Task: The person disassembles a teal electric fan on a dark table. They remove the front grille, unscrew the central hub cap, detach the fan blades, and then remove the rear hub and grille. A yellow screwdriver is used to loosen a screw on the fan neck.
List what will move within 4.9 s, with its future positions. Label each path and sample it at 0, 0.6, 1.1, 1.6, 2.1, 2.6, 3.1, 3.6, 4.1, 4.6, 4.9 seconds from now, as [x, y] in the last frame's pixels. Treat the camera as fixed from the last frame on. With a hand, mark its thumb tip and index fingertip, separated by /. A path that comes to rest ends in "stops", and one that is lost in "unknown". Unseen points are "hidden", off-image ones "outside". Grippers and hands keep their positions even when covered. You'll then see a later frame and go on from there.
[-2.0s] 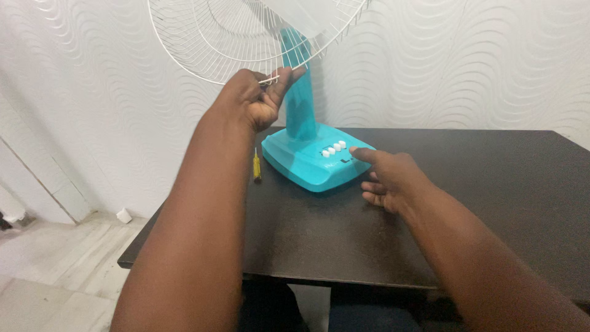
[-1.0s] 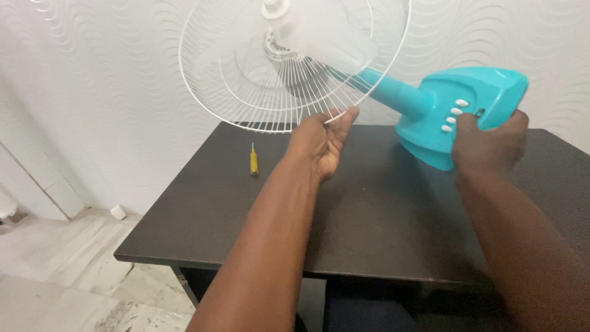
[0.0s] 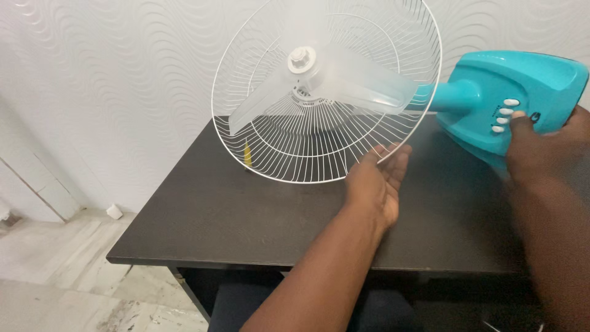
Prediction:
teal electric fan: [426, 96] [437, 95] [436, 96] [442, 99] [438, 97] [433, 96] [426, 96] stops
yellow screwdriver: [247, 154] [247, 154] [247, 154] [247, 154] [247, 154] [247, 154] [241, 159] [231, 159] [216, 162] [212, 169] [210, 173]
white hub cap: [301, 59] [304, 64] [308, 65] [314, 68] [317, 68] [318, 67] [314, 69] stops
translucent fan blades: [312, 71] [313, 75] [317, 78] [321, 79] stops
left hand: [376, 154]/[386, 150] [385, 161]/[394, 159] [383, 161]/[392, 160] [400, 151]/[405, 155] [407, 153]/[418, 166] [318, 201]/[322, 202] [226, 161]/[212, 160] [228, 167]/[215, 168] [216, 174]/[202, 183] [234, 134]/[219, 126] [312, 90]/[294, 68]
right hand: [517, 120]/[560, 103] [524, 128]/[584, 113] [524, 119]/[589, 106] [518, 114]/outside [449, 86]/[421, 101] [451, 88]/[419, 106] [444, 92]/[417, 110] [441, 94]/[422, 111] [439, 96]/[421, 112] [438, 98]/[426, 112] [432, 104]/[448, 100]

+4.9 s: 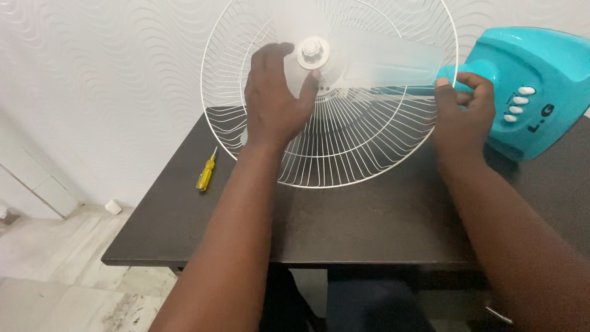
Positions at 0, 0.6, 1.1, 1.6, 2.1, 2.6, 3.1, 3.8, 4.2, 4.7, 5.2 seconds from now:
teal electric fan: [439, 76] [406, 74] stops
translucent fan blades: [321, 63] [307, 71] [311, 72] [313, 69] [314, 68] [337, 65] [334, 63] [333, 66] [338, 62] [338, 59] [314, 71]
left hand: [310, 73]/[288, 48] [315, 78]/[289, 49] [322, 79]/[279, 57] [325, 78]/[287, 57] [323, 76]/[292, 56] [331, 49]/[301, 54] [326, 46]/[305, 53] [325, 55]/[296, 53] [314, 36]/[304, 55] [322, 36]/[305, 65] [285, 81]/[276, 85]
right hand: [442, 86]/[459, 80] [351, 75]/[367, 34] [348, 92]/[364, 54] [361, 84]/[361, 66] [368, 69]/[371, 70] [359, 80]/[363, 59] [360, 74]/[362, 57] [357, 77]/[363, 55] [353, 79]/[359, 56] [352, 81]/[362, 51] [352, 78]/[361, 49]

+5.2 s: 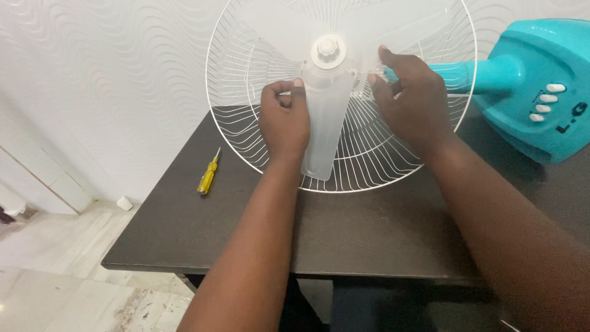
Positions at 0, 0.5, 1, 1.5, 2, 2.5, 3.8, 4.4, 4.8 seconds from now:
white hub cap: [327, 50] [327, 50] [324, 49] [319, 46] [318, 42] hidden [326, 54] stops
left hand: [300, 82]/[290, 87] [308, 86]/[306, 93] [308, 86]/[306, 91] [307, 85]/[302, 90] [304, 85]/[301, 91] [303, 84]/[300, 91] [308, 90]/[307, 95] stops
right hand: [371, 79]/[382, 48] [373, 59]/[377, 60] [320, 61]/[328, 36] [310, 49]/[328, 37] [312, 48]/[334, 37] [308, 35]/[334, 41] [334, 71]/[339, 50] [332, 68]/[338, 49] [334, 66]/[338, 42]

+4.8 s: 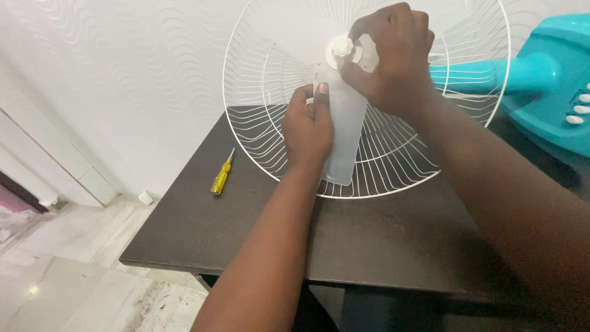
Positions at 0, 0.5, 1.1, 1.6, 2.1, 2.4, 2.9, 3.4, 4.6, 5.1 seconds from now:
right hand: [352, 64]/[356, 39] [352, 66]/[358, 38] [347, 62]/[360, 42] [347, 64]/[363, 45] [339, 67]/[339, 42] [344, 61]/[341, 43] [344, 59]/[345, 49] [341, 63]/[353, 42] [329, 55]/[358, 49] [335, 55]/[362, 64]

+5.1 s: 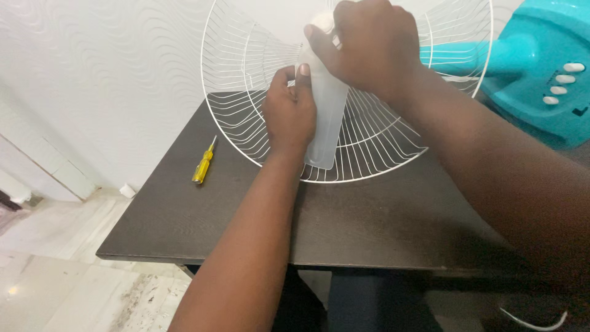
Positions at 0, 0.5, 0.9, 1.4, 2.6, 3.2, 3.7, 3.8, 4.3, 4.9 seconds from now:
translucent fan blades: [319, 61] [327, 59] [343, 70] [339, 58] [341, 61] [345, 62] [345, 58] stops
left hand: [305, 68]/[304, 76] [312, 65]/[291, 56] [348, 42]/[313, 29] [337, 37]/[321, 18] [344, 31]/[319, 22] [348, 36]/[310, 17] [334, 48]/[308, 25] [336, 50]/[312, 26] [341, 55]/[307, 18] [341, 53]/[299, 15]
right hand: [318, 32]/[345, 41] [338, 64]/[360, 72] [354, 52]/[362, 76] [350, 53]/[361, 77] [352, 52]/[362, 76] [357, 51]/[368, 76] stops

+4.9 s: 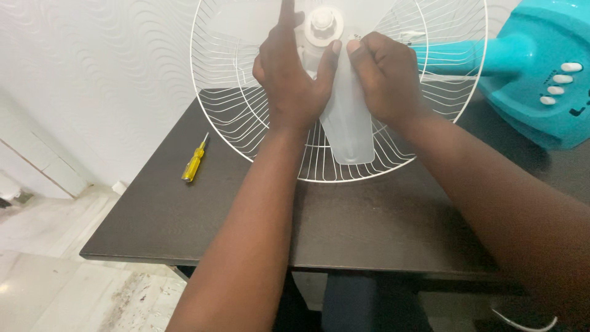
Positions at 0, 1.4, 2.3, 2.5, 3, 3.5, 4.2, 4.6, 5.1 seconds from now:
white hub cap: [323, 23] [322, 22] [322, 22] [322, 21] [322, 20] [323, 21] [322, 21] [320, 15] [302, 34]
translucent fan blades: [343, 54] [343, 54] [341, 54] [341, 53] [338, 52] [337, 52] [338, 51] [339, 48] [331, 46]
left hand: [335, 49]/[291, 8] [335, 51]/[297, 9] [336, 42]/[306, 15] [336, 36]/[305, 16] [333, 31]/[309, 14] [324, 33]/[293, 2] [322, 36]/[290, 1] [331, 24]/[308, 6] [309, 46]/[285, 25]

